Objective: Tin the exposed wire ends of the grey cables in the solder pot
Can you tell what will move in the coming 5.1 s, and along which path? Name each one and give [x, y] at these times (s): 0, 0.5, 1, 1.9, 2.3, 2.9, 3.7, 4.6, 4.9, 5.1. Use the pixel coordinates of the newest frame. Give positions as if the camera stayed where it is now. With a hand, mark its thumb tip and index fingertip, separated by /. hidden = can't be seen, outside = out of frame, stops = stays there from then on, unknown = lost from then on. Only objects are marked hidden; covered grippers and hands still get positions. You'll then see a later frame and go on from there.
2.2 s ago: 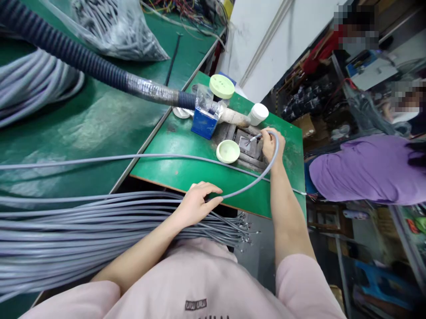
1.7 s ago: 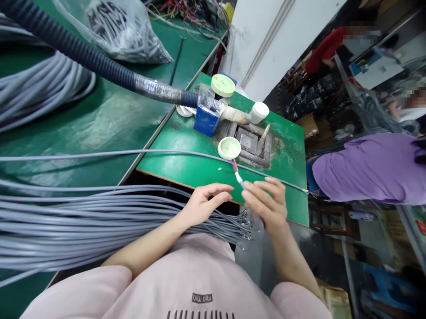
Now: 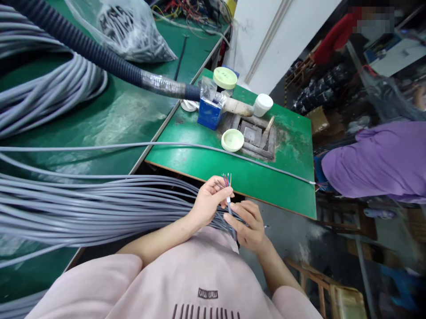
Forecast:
grey cable with stripped wire ends: [230, 211] [228, 207] [229, 194] [233, 189] [234, 190] [231, 188] [237, 198] [274, 189] [271, 183] [270, 183]
left hand: [234, 188]/[226, 188] [231, 183]/[223, 187] [231, 185]/[226, 187] [233, 185]/[229, 187] [233, 183]/[229, 187] [234, 183]/[229, 189] [233, 181]/[229, 186] [238, 179]/[240, 177] stops
right hand: [236, 222]/[223, 219] [237, 220]/[227, 213] [229, 194]/[228, 196] [233, 186]/[234, 190] [234, 185]/[235, 190] [231, 185]/[233, 185] [232, 184]/[235, 183] [264, 138]/[269, 137] [259, 136]/[260, 135] [258, 136]/[257, 135]

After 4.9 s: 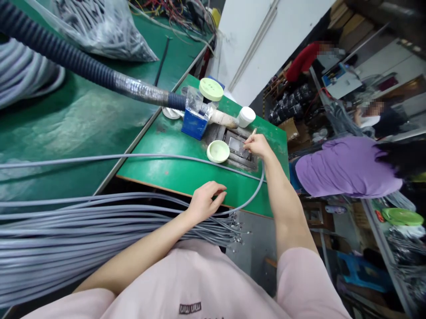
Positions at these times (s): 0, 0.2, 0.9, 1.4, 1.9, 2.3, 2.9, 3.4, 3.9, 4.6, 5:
grey cable with stripped wire ends: [255, 193] [254, 193] [255, 193] [256, 206] [237, 200] [232, 208] [235, 230] [230, 228] [234, 222] [233, 229] [229, 218]
left hand: [225, 193]/[227, 191] [225, 192]/[227, 192] [224, 193]/[226, 192] [231, 198]/[233, 194] [239, 208]/[237, 208] [232, 203]/[231, 200] [238, 223]/[237, 223] [236, 210]/[225, 220] [235, 203]/[227, 213] [235, 210]/[227, 214] [229, 207]/[223, 204]
right hand: [244, 147]/[244, 146] [242, 147]/[242, 146] [243, 146]/[244, 145] [251, 178]/[256, 179] [238, 200]/[239, 187] [233, 218]/[225, 219] [234, 239]/[226, 243] [231, 233]/[219, 236] [232, 224]/[222, 230] [238, 230]/[222, 232] [225, 218]/[225, 230]

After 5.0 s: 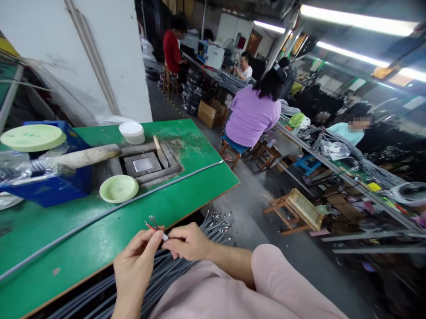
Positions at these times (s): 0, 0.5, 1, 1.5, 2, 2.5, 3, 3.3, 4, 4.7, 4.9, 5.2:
grey cable with stripped wire ends: [169, 240] [172, 249] [169, 245] [167, 246] [168, 246] [169, 246] [169, 246] [171, 246] [214, 217] hidden hidden hidden
grey cable with stripped wire ends: [113, 210] [113, 210] [113, 210] [113, 210] [113, 210] [113, 210] [113, 210] [113, 210] [113, 210] [101, 223] [127, 235] [76, 286]
left hand: [161, 232]/[158, 233] [162, 233]/[163, 236] [157, 231]/[163, 243] [155, 232]/[161, 242] [156, 234]/[164, 239] [157, 234]/[166, 235] [156, 233]/[165, 233] [159, 231]/[166, 232] [176, 211]/[177, 204] [177, 193]/[175, 194] [189, 215]/[189, 216] [197, 238]/[199, 239]
right hand: [161, 247]/[172, 255] [169, 244]/[165, 260] [167, 244]/[167, 257] [166, 244]/[166, 256] [166, 247]/[167, 258] [167, 246]/[167, 259] [167, 245]/[169, 257] [168, 243]/[169, 256] [211, 213]/[210, 218] [196, 211]/[189, 209] [222, 183]/[216, 181] [205, 206]/[197, 208]

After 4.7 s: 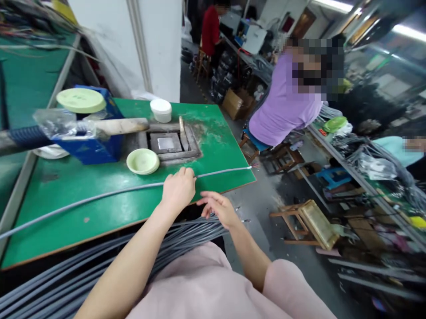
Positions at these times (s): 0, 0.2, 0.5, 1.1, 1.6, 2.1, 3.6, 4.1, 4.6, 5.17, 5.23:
grey cable with stripped wire ends: [126, 190] [143, 209] [108, 244] [8, 272] outside outside [6, 276] [6, 277] [13, 273] [59, 257] [55, 259]
left hand: [194, 177]/[192, 178] [202, 200]/[201, 202] [207, 225]/[208, 226] [185, 209]/[190, 208] [173, 207]/[180, 204] [171, 208]/[176, 206] [184, 198]/[184, 200] [181, 200]/[183, 203] [160, 194]/[167, 201] [165, 199]/[169, 209] [159, 199]/[166, 210]
right hand: [209, 198]/[202, 195] [241, 177]/[234, 173] [220, 196]/[211, 196] [194, 224]/[192, 232] [189, 225]/[183, 232] [189, 226]/[184, 236] [189, 195]/[193, 202] [188, 195]/[193, 201] [188, 195]/[194, 202] [186, 202]/[193, 209] [191, 195]/[198, 203]

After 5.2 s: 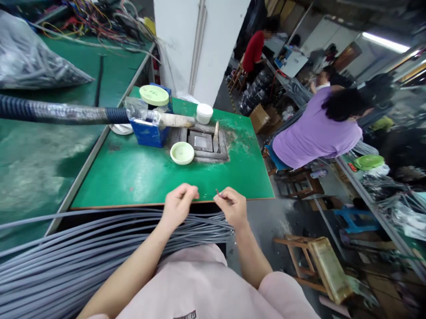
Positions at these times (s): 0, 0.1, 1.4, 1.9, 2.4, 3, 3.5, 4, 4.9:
grey cable with stripped wire ends: [120, 211] [119, 211] [71, 212] [98, 211] [105, 212] [106, 213] [105, 213] stops
left hand: [198, 189]/[198, 199] [194, 188]/[195, 199] [208, 202]/[212, 202] [197, 189]/[200, 190] [199, 190]/[201, 191] [199, 190]/[201, 191] [199, 190]/[201, 191] [199, 190]/[201, 191] [203, 190]/[204, 188]
right hand: [215, 197]/[218, 206] [221, 193]/[224, 201] [184, 154]/[185, 155] [204, 140]/[209, 141] [208, 142]/[209, 142] [208, 142]/[210, 142] [207, 143]/[208, 144] [208, 143]/[209, 144] [213, 171]/[219, 178]

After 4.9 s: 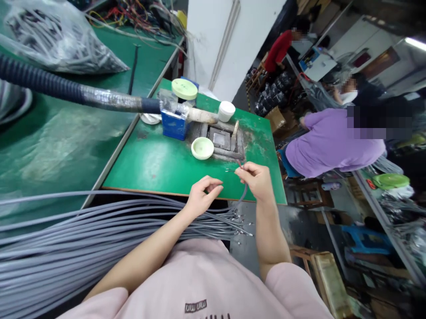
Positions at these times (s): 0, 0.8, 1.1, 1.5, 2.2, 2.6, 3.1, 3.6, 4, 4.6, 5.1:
grey cable with stripped wire ends: [133, 195] [182, 198] [162, 198] [112, 194] [120, 194] [121, 193] [121, 192] [114, 193] [102, 194] [97, 194] [98, 195]
left hand: [221, 187]/[221, 185] [220, 181]/[215, 180] [226, 185]/[227, 189] [231, 197]/[231, 197] [232, 205]/[232, 211] [231, 205]/[232, 209] [232, 213]/[231, 213] [226, 205]/[226, 204] [216, 196]/[219, 195] [214, 190]/[216, 189] [235, 197]/[227, 198]
right hand: [235, 170]/[238, 177] [223, 195]/[218, 197] [226, 196]/[223, 204] [237, 190]/[235, 188] [234, 183]/[237, 189] [246, 182]/[242, 179] [241, 178]/[242, 182] [219, 187]/[219, 188] [230, 189]/[226, 186] [223, 204]/[210, 203] [228, 192]/[225, 190]

